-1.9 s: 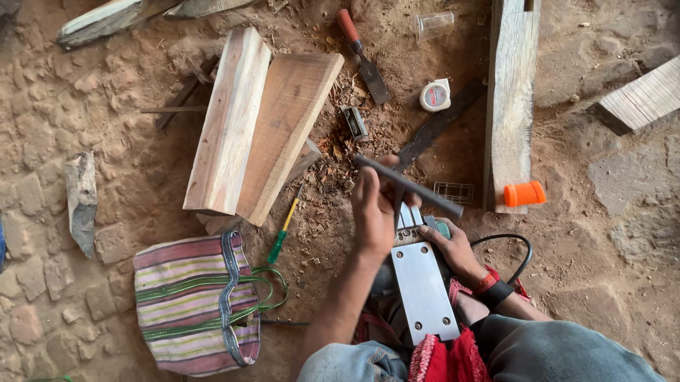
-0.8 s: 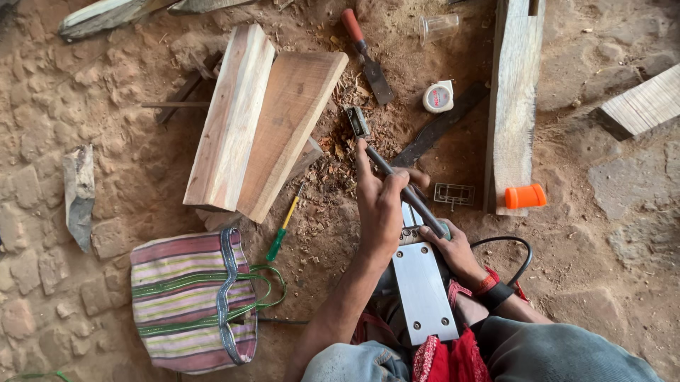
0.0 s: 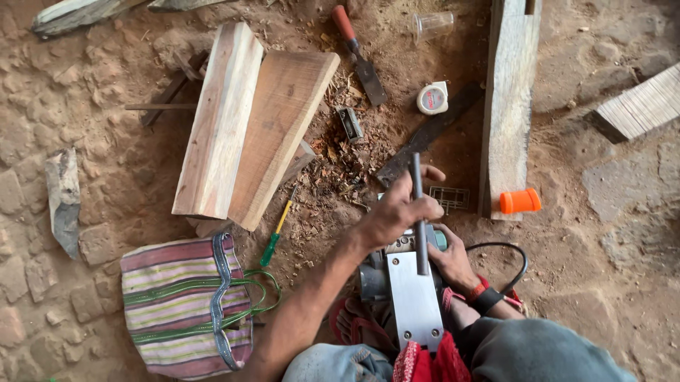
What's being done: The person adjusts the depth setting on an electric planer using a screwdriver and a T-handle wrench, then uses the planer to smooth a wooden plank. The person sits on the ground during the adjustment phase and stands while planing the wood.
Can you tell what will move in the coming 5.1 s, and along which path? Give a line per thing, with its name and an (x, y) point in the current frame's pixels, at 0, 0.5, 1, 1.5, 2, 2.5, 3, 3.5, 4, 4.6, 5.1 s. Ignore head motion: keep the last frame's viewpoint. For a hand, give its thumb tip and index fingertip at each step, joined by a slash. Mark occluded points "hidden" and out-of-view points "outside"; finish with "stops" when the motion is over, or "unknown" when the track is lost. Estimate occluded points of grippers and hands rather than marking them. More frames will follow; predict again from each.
green electric planer: (409, 279) (408, 281) (402, 280) (399, 282) (395, 283) (397, 284) (396, 284) (394, 283) (397, 283) (396, 279) (404, 283)
metal T-handle wrench: (419, 214) (407, 220) (375, 207) (350, 200) (355, 216) (375, 210) (370, 212) (373, 202) (390, 207) (386, 210) (370, 136)
left hand: (437, 210)/(440, 183) (430, 208)/(425, 190) (402, 184)/(391, 177) (384, 168)/(381, 165) (368, 180)/(359, 177) (390, 179)/(380, 178) (382, 181)/(365, 185) (407, 181)/(413, 167) (427, 192)/(427, 172) (424, 199)/(419, 180) (376, 169)/(382, 160)

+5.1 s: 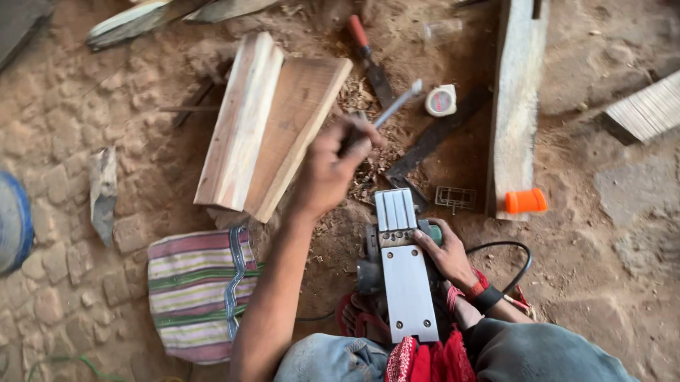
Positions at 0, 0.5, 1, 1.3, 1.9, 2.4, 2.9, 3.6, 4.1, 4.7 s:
green electric planer: (402, 270) (412, 269) (423, 262) (423, 264) (418, 261) (414, 151) hidden hidden hidden hidden
metal T-handle wrench: (372, 125) (365, 175) (354, 189) stops
small metal blade gauge frame: (455, 197) (455, 197) (455, 197) (447, 195) (364, 152) hidden hidden hidden hidden hidden
left hand: (364, 143)/(369, 134) (344, 193)/(354, 188) (392, 235)/(376, 210) (387, 238)/(379, 219) (391, 264)/(362, 225) (357, 154)/(362, 84) unknown
right hand: (418, 234)/(426, 222) (425, 232)/(429, 221) (457, 205)/(452, 188) (453, 194)/(437, 174) (456, 228)/(446, 237) (466, 180)/(455, 167) unknown

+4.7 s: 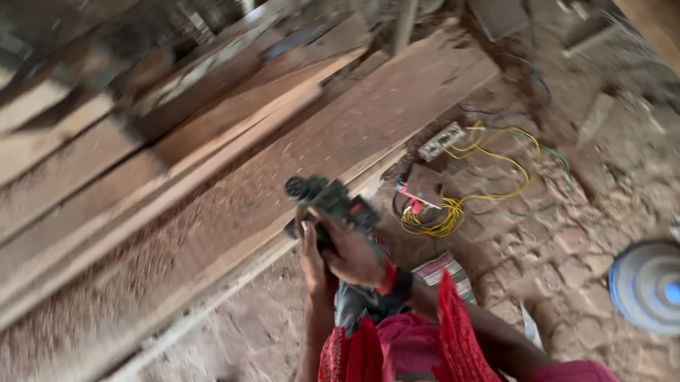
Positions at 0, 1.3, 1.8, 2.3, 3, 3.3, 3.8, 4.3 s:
green electric planer: (338, 221) hidden hidden (327, 164) (290, 174) (273, 181) (263, 169) (259, 163)
right hand: (323, 248)/(314, 201) outside outside outside (291, 161)/(274, 151) (266, 171)/(246, 166) (265, 170)/(241, 160) (265, 170)/(244, 160)

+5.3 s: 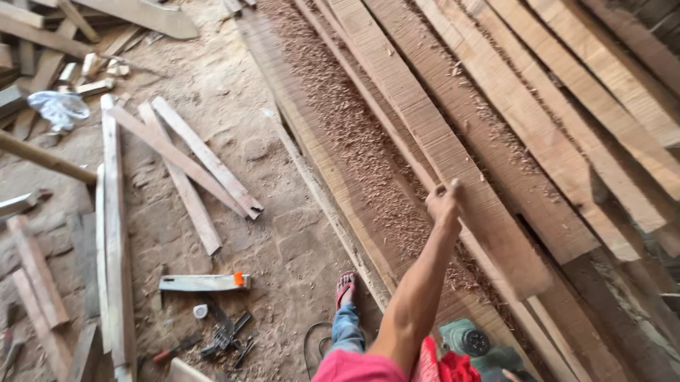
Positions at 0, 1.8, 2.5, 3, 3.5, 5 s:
green electric planer: (480, 359) (480, 332) (500, 355) (497, 349) (459, 287) (355, 161)
long reddish-brown wooden plank: (430, 133) (349, 190) (356, 182) (354, 180) (349, 167) (349, 167)
left hand: (454, 178)/(443, 183) (366, 245)/(373, 260) (365, 214)/(355, 227) (394, 242)/(382, 247) outside/(439, 356) (309, 234)/(297, 230)
right hand: (491, 362)/(504, 332) (491, 349)/(488, 314) (509, 379)/(509, 340) (511, 378)/(516, 341) (464, 300)/(485, 260) (351, 165)/(361, 141)

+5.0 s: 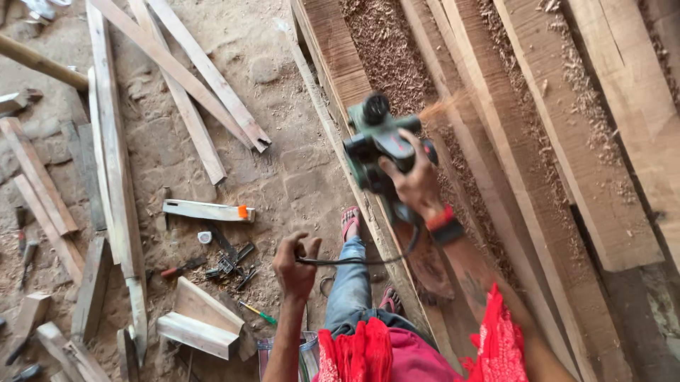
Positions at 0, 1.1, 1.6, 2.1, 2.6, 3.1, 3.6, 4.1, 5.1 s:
green electric planer: (388, 157) (455, 346) (458, 338) (450, 321) (384, 155) (365, 81) (469, 352) (445, 271) (418, 236)
left hand: (318, 241)/(304, 235) (444, 306)/(457, 290) (462, 301)/(438, 278) (345, 273)/(340, 269) (368, 270)/(365, 252) (336, 236)/(328, 239) (398, 331)/(383, 333) (402, 278)/(385, 269) (374, 244)/(374, 212)
right hand: (381, 162)/(400, 130) (457, 370)/(478, 333) (458, 368)/(480, 331) (449, 354)/(468, 318) (379, 177)/(396, 139) (358, 88)/(378, 43) outside/(492, 353) (445, 304)/(465, 269) (420, 260)/(444, 224)

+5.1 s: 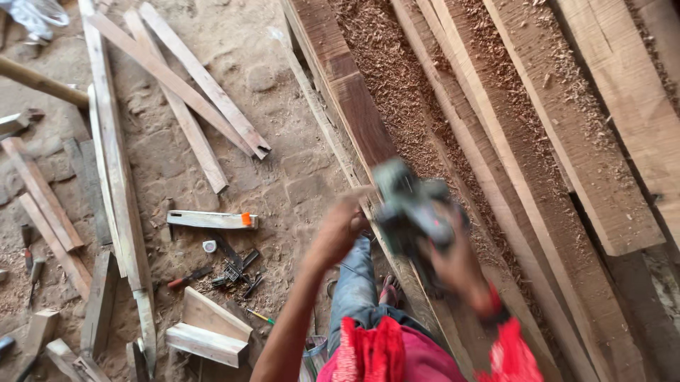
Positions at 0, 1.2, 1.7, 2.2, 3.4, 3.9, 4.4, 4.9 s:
green electric planer: (416, 218) (382, 152) (416, 209) (475, 319) (473, 331) (422, 234) (396, 159) (477, 338)
left hand: (372, 228)/(371, 195) (349, 127)/(379, 99) (414, 167)/(392, 156) (427, 295)/(417, 288) (430, 310)/(440, 289) (383, 225)/(398, 213) (364, 147)/(376, 127) (442, 334)/(463, 318)
right hand: (420, 242)/(441, 204) (377, 174)/(393, 133) (414, 228)/(432, 190) (480, 358)/(500, 322) (471, 359)/(489, 325) (420, 266)/(437, 231) (390, 185)/(409, 145) (483, 380)/(501, 349)

